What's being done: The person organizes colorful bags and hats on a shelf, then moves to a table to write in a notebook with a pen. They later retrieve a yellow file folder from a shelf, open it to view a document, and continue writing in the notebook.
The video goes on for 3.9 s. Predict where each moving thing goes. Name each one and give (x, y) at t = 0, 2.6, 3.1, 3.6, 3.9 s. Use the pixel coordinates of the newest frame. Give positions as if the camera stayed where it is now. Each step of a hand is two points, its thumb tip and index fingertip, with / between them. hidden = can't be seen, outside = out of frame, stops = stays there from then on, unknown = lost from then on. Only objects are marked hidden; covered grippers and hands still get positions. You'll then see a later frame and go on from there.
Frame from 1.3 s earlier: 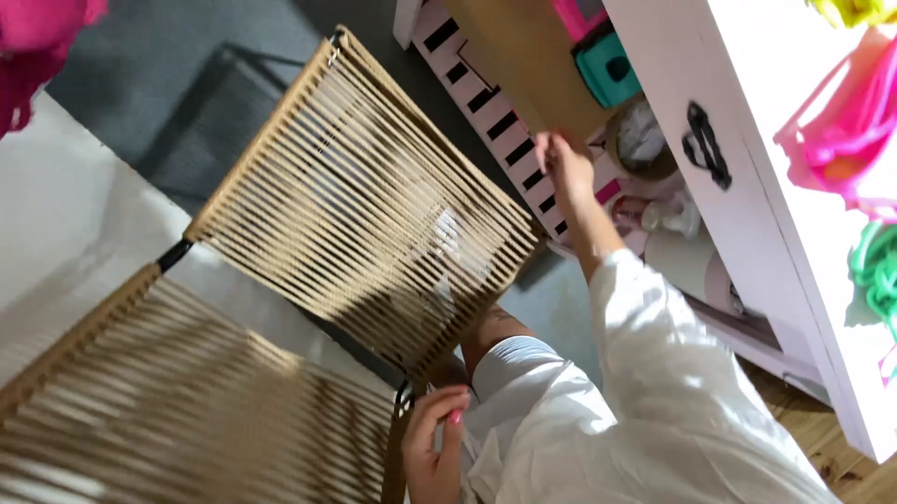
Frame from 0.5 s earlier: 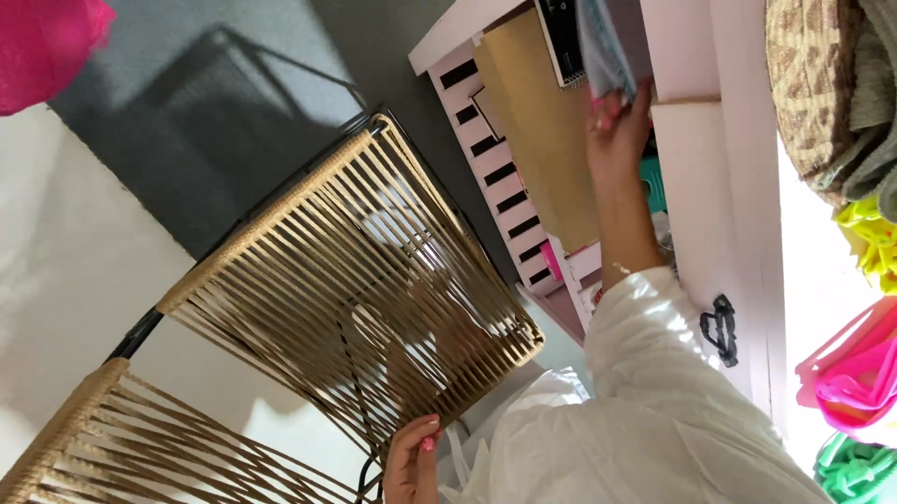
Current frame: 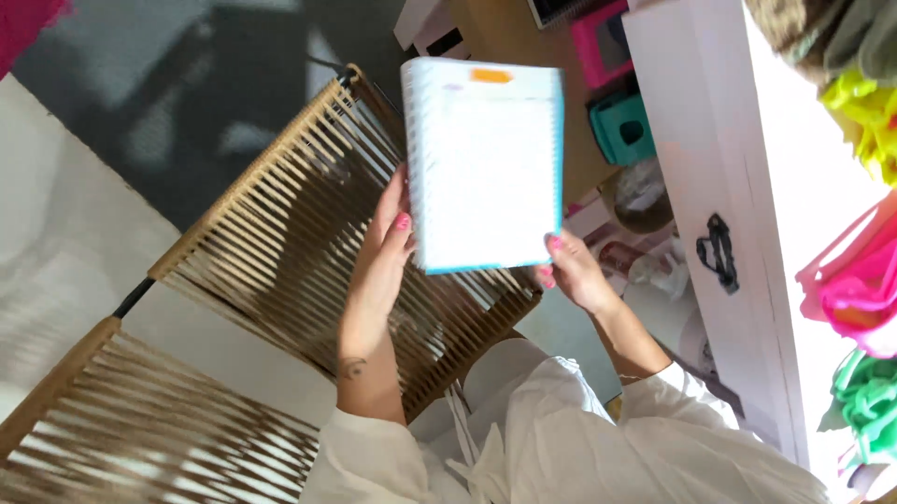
teal spiral notebook: (485, 165) outside (840, 190) (676, 43) outside
left hand: (404, 214)/(399, 168) outside (697, 446)/(723, 408) (579, 372)/(507, 268) (624, 307)/(511, 124)
right hand: (551, 238)/(538, 253) outside outside (870, 321)/outside outside

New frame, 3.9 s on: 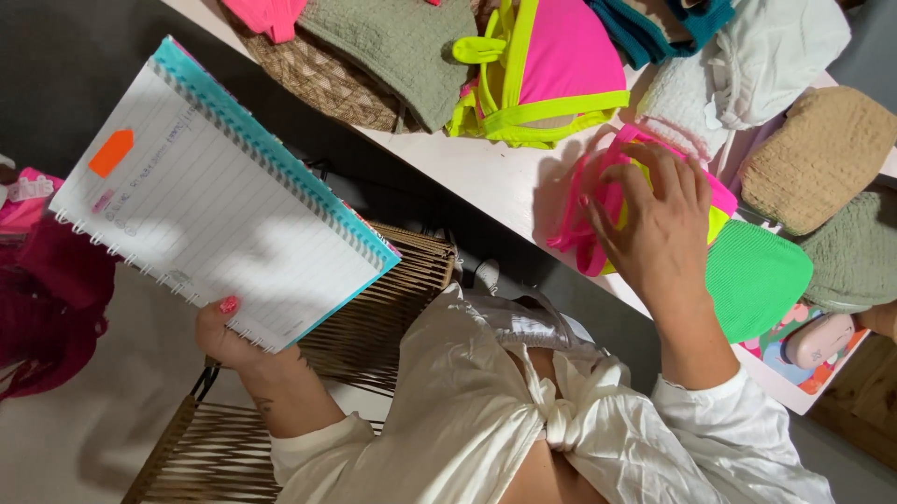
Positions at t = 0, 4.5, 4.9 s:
teal spiral notebook: (221, 196) (575, 282) (726, 232)
left hand: (201, 326)/(169, 277) (519, 299)/(509, 220) (671, 254)/(671, 201)
right hand: (586, 202)/(607, 186) (818, 323)/(820, 306) (777, 421)/(761, 411)

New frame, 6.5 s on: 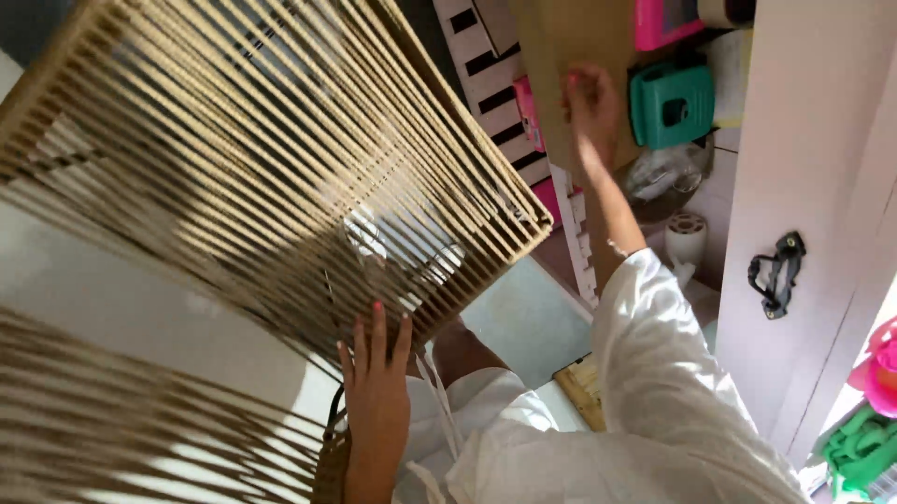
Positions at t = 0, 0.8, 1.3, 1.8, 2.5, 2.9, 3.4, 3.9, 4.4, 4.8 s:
clear ballpoint pen with blue end: hidden hidden hidden hidden (676, 503) outside outside outside outside outside
left hand: (387, 366)/(406, 316) (359, 378)/(385, 316) (358, 375)/(378, 320) (345, 378)/(376, 315) (399, 354)/(400, 310) (428, 359)/(419, 316) (895, 470)/(870, 416) outside outside outside
right hand: (572, 81)/(569, 72) outside unknown

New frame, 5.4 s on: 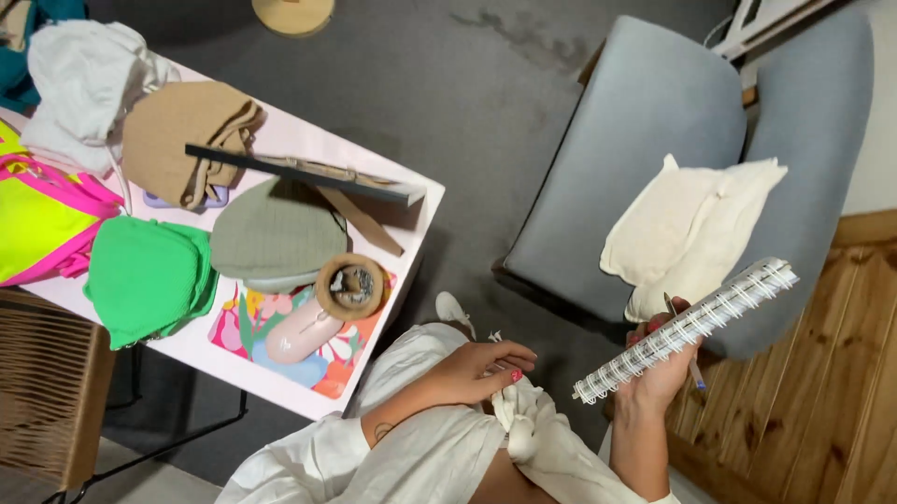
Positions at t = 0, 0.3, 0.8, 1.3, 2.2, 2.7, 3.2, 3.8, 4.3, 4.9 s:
teal spiral notebook: (690, 330) (667, 187) outside outside outside outside outside outside outside outside
clear ballpoint pen with blue end: (687, 347) (689, 201) outside outside outside outside outside outside stops
left hand: (517, 371)/(534, 356) (503, 299)/(516, 278) (513, 135)/(520, 111) outside outside outside outside outside outside outside
right hand: (701, 328)/(679, 303) (684, 155)/(669, 141) outside outside outside outside outside outside outside outside

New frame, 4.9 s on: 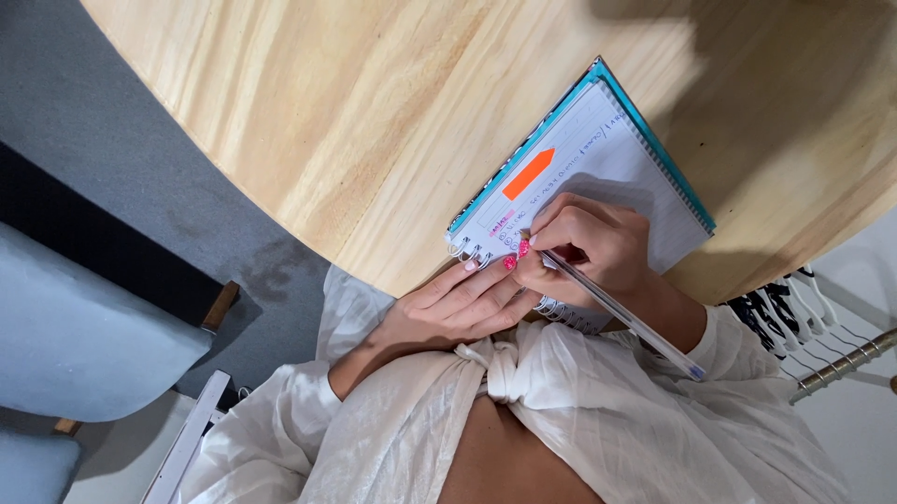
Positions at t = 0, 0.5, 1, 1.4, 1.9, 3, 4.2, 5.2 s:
clear ballpoint pen with blue end: (614, 305) (611, 305) (630, 297) (625, 297) (618, 294) (621, 293) (644, 283) (684, 242)
right hand: (529, 243)/(541, 253) (532, 244)/(542, 250) (536, 237)/(553, 244) (545, 231)/(553, 239) (540, 231)/(550, 236) (532, 235)/(550, 233) (550, 228)/(577, 223) (584, 188)/(608, 177)

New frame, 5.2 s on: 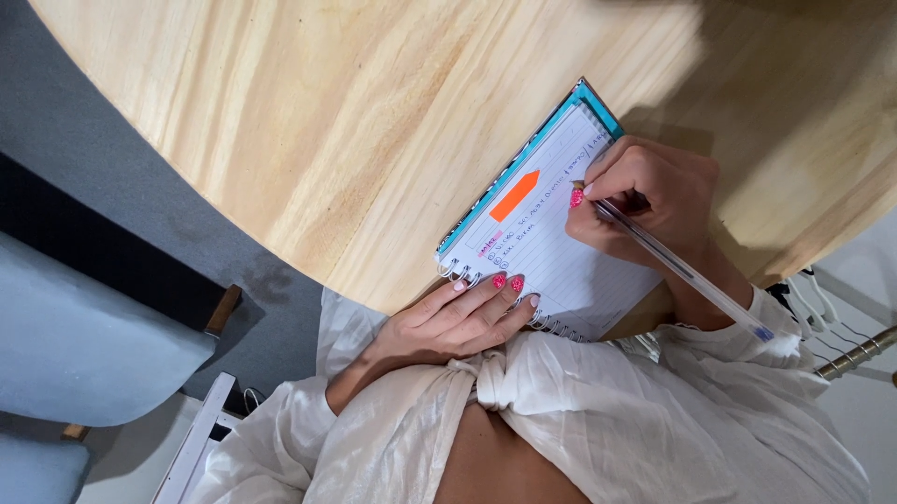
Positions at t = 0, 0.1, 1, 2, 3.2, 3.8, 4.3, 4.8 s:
clear ballpoint pen with blue end: (673, 260) (671, 257) (677, 255) (680, 253) (687, 247) (689, 243) stops
left hand: (512, 322)/(536, 299) (511, 322)/(536, 298) (525, 307)/(537, 300) stops
right hand: (573, 205)/(597, 194) (566, 211)/(595, 189) (601, 186)/(607, 189) (606, 180)/(614, 184) (617, 177)/(623, 173) (610, 176)/(625, 168) (610, 172)/(628, 164) (614, 171)/(633, 165)

